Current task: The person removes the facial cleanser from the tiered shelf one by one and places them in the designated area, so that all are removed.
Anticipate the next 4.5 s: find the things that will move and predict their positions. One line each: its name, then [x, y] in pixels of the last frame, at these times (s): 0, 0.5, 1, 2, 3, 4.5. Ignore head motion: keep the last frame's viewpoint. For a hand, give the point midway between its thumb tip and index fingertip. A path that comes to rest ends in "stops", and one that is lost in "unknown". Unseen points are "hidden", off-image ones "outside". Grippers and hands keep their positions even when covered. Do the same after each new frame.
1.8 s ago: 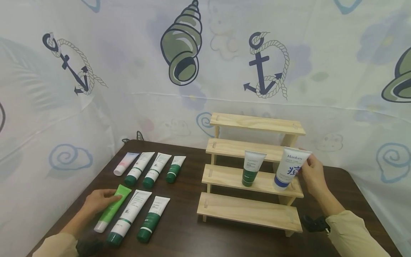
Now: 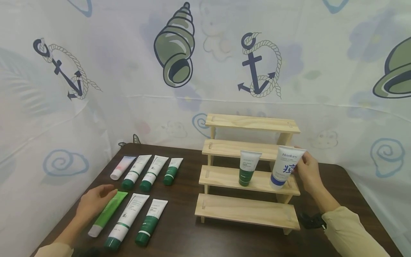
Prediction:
white and dark green cleanser tube: [248, 168] [248, 168] [248, 168] [248, 168] [233, 169] [159, 185]
left hand: [111, 187] [161, 169] [217, 163] [241, 161] [227, 159] [155, 171]

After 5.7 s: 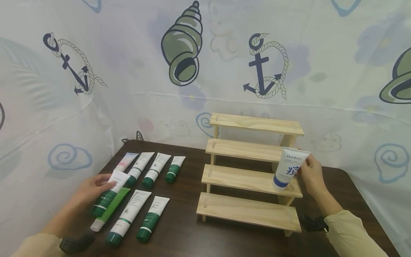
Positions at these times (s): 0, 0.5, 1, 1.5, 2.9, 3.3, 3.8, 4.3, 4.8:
white and dark green cleanser tube: [110, 193] [99, 199] [96, 202] stops
left hand: [110, 180] [98, 185] [95, 189] [95, 188] [101, 174] [129, 160] [174, 155] [220, 158] [246, 161]

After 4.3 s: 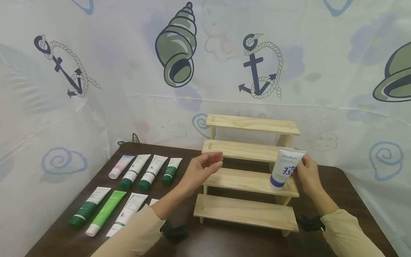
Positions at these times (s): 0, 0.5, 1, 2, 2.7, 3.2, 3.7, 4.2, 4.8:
white and blue Hankey cleanser tube: [285, 168] [285, 168] [285, 168] [285, 169] [282, 171] [269, 175] [250, 180] [220, 182] [193, 183]
left hand: [216, 159] [242, 162] [262, 160] [278, 158] [276, 160] [263, 163] [244, 167] [214, 167] [189, 167]

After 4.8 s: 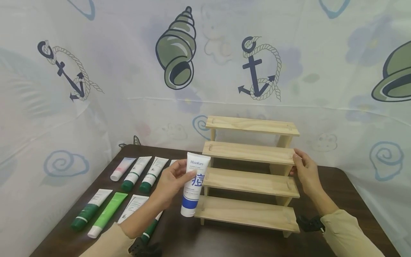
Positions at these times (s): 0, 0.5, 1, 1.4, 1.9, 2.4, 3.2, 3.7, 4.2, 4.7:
white and blue Hankey cleanser tube: [194, 184] [172, 187] [141, 191] [111, 193] [82, 198] [72, 204] [77, 204] stops
left hand: [190, 168] [168, 170] [139, 173] [110, 175] [84, 180] [72, 186] [74, 188] [74, 190] stops

